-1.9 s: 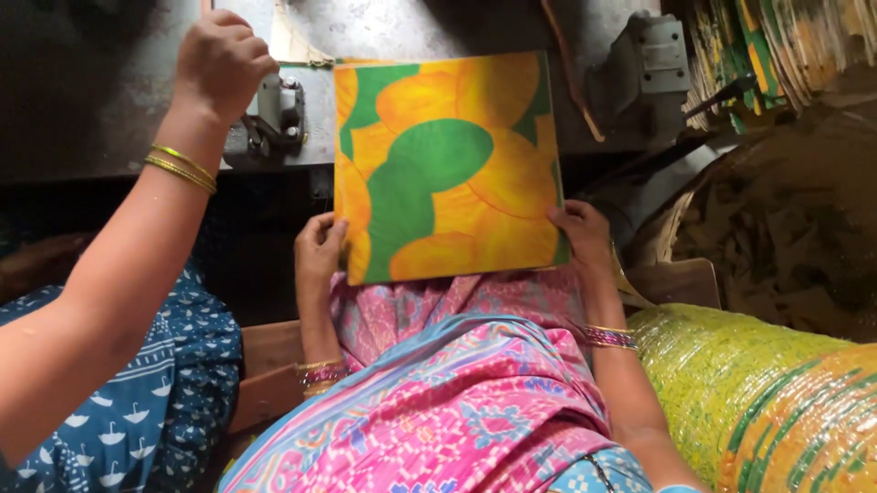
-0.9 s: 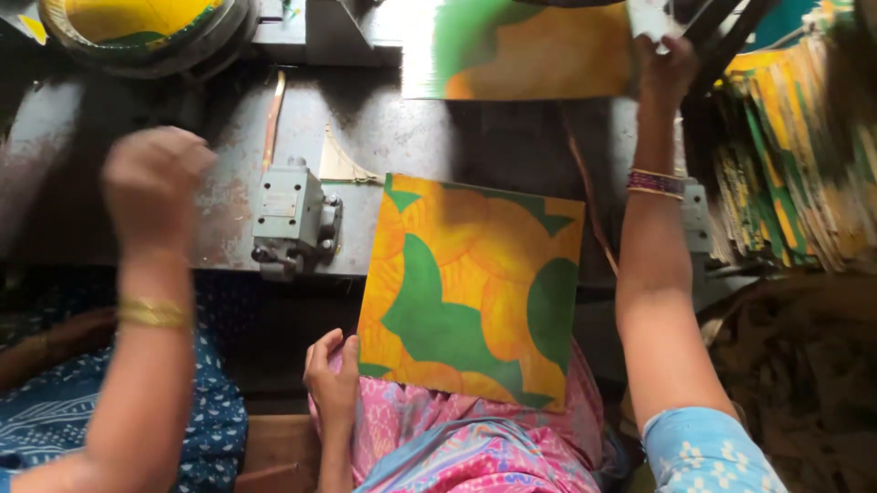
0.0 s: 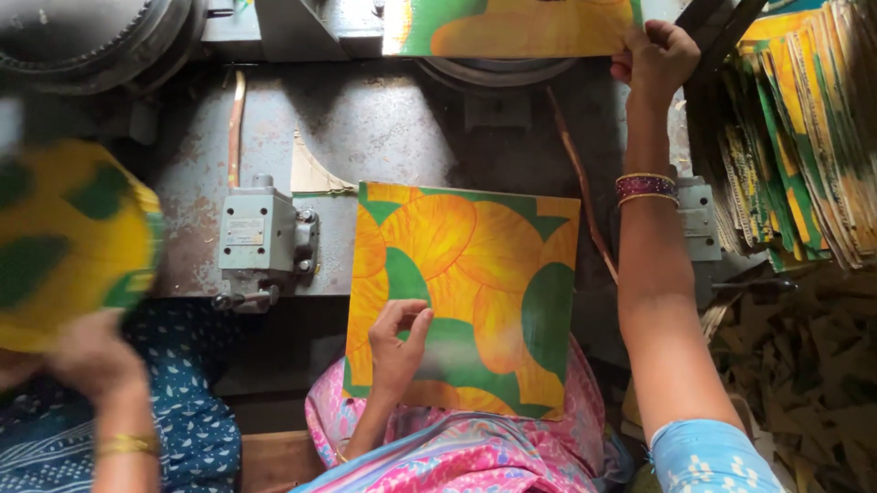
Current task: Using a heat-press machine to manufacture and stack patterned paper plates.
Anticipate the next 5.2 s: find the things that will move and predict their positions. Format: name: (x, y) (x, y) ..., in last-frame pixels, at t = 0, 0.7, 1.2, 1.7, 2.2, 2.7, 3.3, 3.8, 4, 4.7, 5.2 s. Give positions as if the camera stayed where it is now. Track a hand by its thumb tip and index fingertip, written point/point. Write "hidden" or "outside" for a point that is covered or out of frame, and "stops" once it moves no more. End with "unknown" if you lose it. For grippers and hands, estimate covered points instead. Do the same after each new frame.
yellow-green patterned paper sheet / plate: (513, 22) (515, 12) (506, 24) (512, 22) (526, 3) (526, 3) outside outside (555, 28) stops
press lever with black handle: (754, 285) (754, 285) (754, 285) (754, 285) (772, 260) (760, 229) (744, 215) (743, 225) (741, 243) (746, 274) (741, 253)
left hand: (428, 311)/(424, 306) (427, 310)/(422, 306) (429, 310)/(425, 307) (429, 311)/(424, 307) (436, 297)/(434, 294) (401, 21)/(402, 35) (411, 17)/(414, 28) (406, 8)/(413, 31) (390, 42)/(397, 56) (544, 392)/(545, 375) (420, 30)/(410, 44)
right hand: (631, 26)/(638, 21) (634, 21)/(641, 20) (628, 25)/(632, 26) (648, 28)/(670, 19) (844, 231)/(849, 230) (807, 191)/(764, 214) (804, 187)/(754, 212) (801, 199)/(753, 223) (795, 223)/(757, 245) (799, 265)/(769, 286) (786, 249)/(759, 271)

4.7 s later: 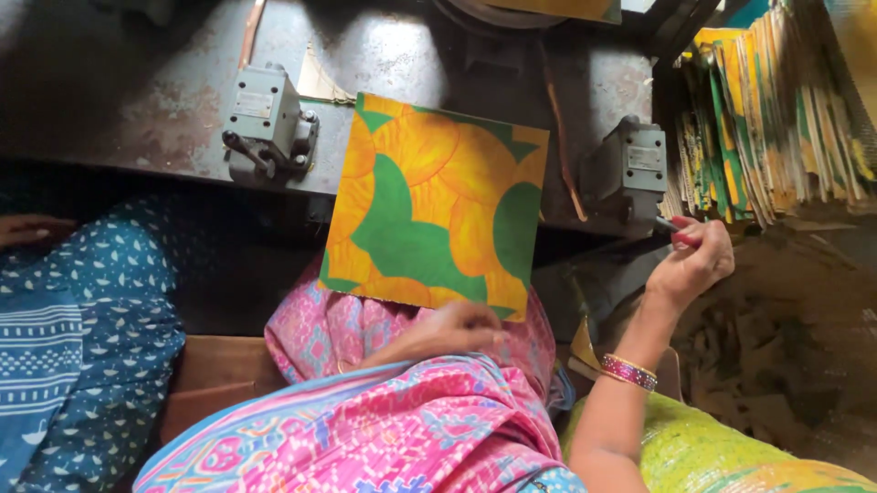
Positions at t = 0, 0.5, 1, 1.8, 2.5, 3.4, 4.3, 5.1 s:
yellow-green patterned paper sheet / plate: (555, 8) (555, 8) outside (558, 2) stops
press lever with black handle: (674, 231) (672, 225) (666, 224) (668, 214) (667, 217) (665, 214) (686, 189) (679, 200)
left hand: (494, 334)/(496, 324) outside/(402, 14) (412, 1)/(411, 13) (456, 219)/(454, 229) (118, 99)/(129, 82) (486, 319)/(481, 320) (478, 304)/(476, 307) (399, 9)/(399, 30)
right hand: (716, 224)/(692, 244) (706, 213)/(685, 232) (705, 203)/(684, 222) (707, 215)/(685, 231) (708, 217)/(683, 233) (708, 212)/(684, 229) (740, 154)/(736, 157) (584, 38)/(581, 41)

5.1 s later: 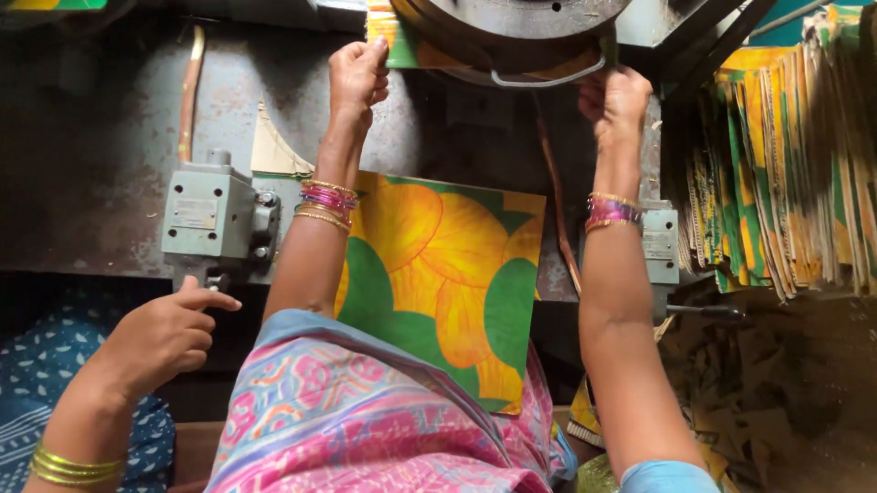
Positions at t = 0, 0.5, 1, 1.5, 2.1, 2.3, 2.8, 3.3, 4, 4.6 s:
yellow-green patterned paper sheet / plate: (586, 98) (586, 98) (586, 98) (586, 98) (586, 98) (586, 98) (586, 98) (586, 98) (586, 98) (592, 52)
yellow-green paper trim offcut: (493, 66) (467, 222) (786, 433) hidden hidden hidden hidden hidden hidden hidden
press lever with black handle: (707, 311) (707, 311) (707, 311) (707, 311) (712, 246) (711, 245) (706, 234) (686, 226) (684, 223) (688, 230)
left hand: (383, 36)/(384, 59) (384, 204)/(380, 227) (229, 284)/(239, 265) (236, 280)/(245, 265) (234, 299)/(251, 294) (232, 280)/(254, 288) (249, 273)/(271, 283) (245, 278)/(241, 270) (483, 300)/(483, 267) (563, 99)/(554, 56)
right hand: (600, 64)/(597, 64) (543, 240)/(544, 231) (749, 420)/(811, 429) (736, 295)/(788, 287) (708, 199)/(706, 200) (701, 199)/(700, 201) (696, 194)/(690, 211) (671, 186)/(682, 205) (670, 182)/(677, 200) (679, 190)/(671, 207)

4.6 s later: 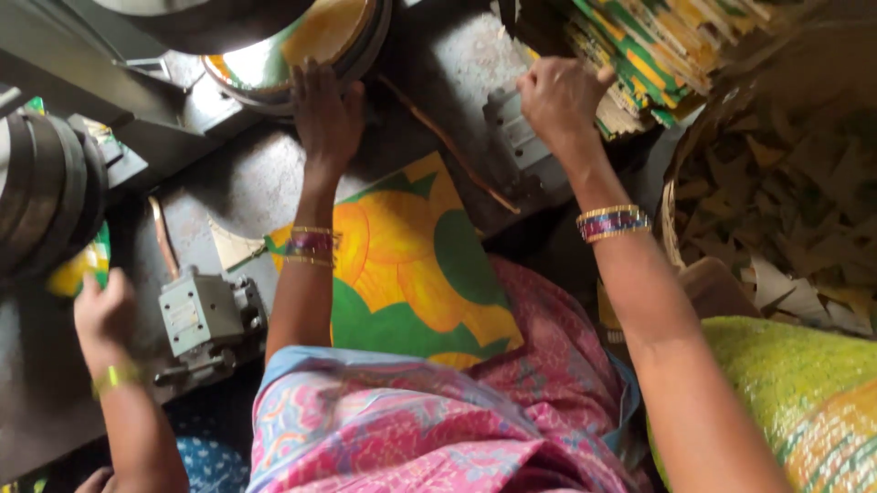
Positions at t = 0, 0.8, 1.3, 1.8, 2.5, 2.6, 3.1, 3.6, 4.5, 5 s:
yellow-green patterned paper sheet / plate: (299, 48) (394, 200) (410, 237) (382, 236) hidden hidden hidden hidden hidden hidden
yellow-green patterned square paper sheet: (395, 271) (395, 271) (395, 271) (395, 271) (395, 271) (395, 271) (395, 271) (393, 224) (329, 38) (326, 50)
press lever with black handle: (555, 103) (569, 120) hidden hidden hidden hidden hidden hidden (549, 134) (549, 134)
left hand: (359, 85)/(326, 61) (388, 291)/(391, 281) (360, 303)/(331, 292) (268, 327)/(246, 309) outside outside (469, 352)/(465, 292) (161, 264)/(179, 272) (230, 124)/(240, 130) (230, 125)/(239, 134)
right hand: (521, 75)/(531, 93) (539, 91)/(552, 93) (586, 247)/(586, 238) (477, 286)/(476, 278) (464, 309)/(464, 297) (487, 310)/(488, 295) (493, 276)/(495, 248) (483, 262)/(482, 250) outside outside

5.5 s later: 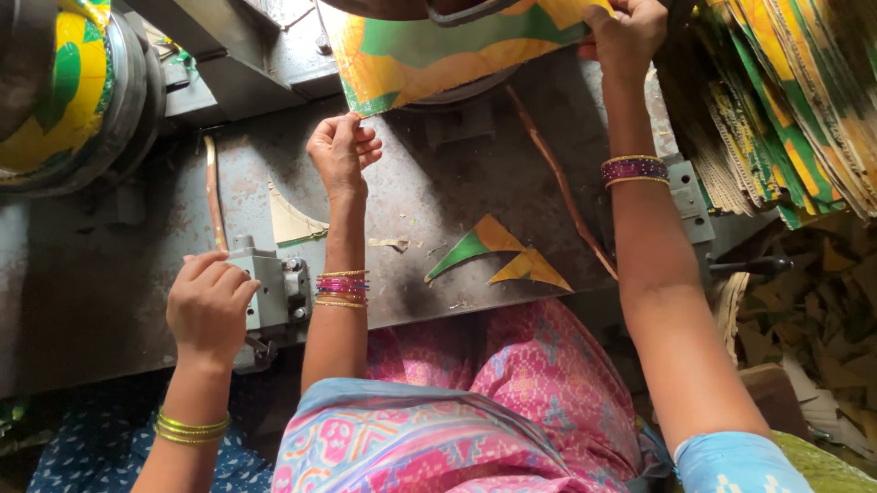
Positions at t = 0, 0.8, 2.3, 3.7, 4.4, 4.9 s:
yellow-green patterned square paper sheet: (459, 48) (460, 49) (459, 56) (456, 55) (469, 77) (469, 77)
press lever with black handle: (751, 264) (751, 264) (751, 264) (751, 264) (751, 264) (775, 248)
left hand: (351, 112)/(355, 121) (354, 113)/(359, 121) (375, 128)/(378, 138) (251, 354)/(277, 364) (300, 398)/(286, 365) (309, 387)/(316, 365)
right hand: (592, 4)/outside (591, 1)/outside outside outside (652, 29)/(667, 19) (858, 216)/(874, 209)

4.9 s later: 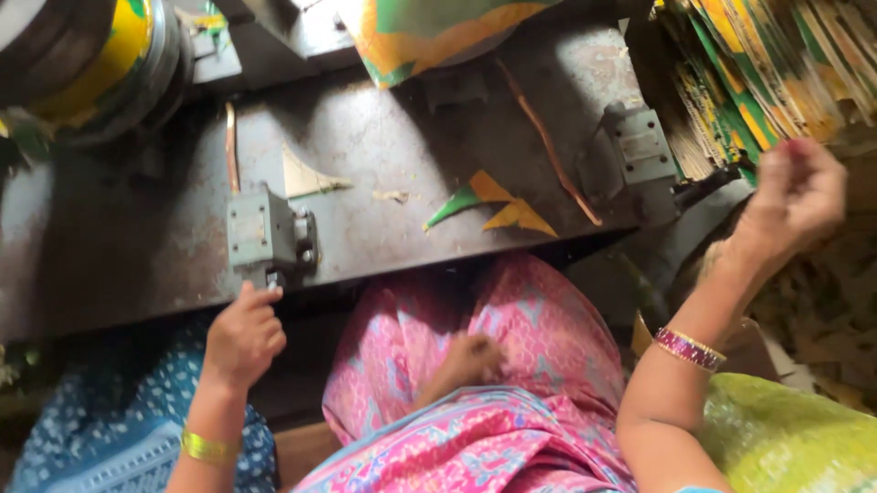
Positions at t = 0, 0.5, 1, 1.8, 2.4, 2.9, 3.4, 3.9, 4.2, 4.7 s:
press lever with black handle: (713, 183) (719, 221) (722, 242) (717, 243) (715, 237) (711, 238) (710, 239) (713, 237) (710, 236) (719, 195)
left hand: (297, 328)/(304, 313) (302, 354)/(307, 336) (301, 350)/(296, 326) (274, 346)/(295, 339) (262, 305)/(250, 317) (246, 221)/(247, 230) (252, 199)/(248, 208) (255, 198)/(251, 207) (256, 199)/(250, 207) (257, 204)/(256, 219)
right hand: (779, 155)/(793, 150) (751, 195)/(723, 207) (764, 239)/(738, 241) (757, 235)/(737, 228) (754, 233)/(733, 227) (753, 234)/(729, 226) (751, 235)/(730, 234) (754, 233)/(731, 230) (753, 232)/(730, 227) (747, 146)/(734, 148)

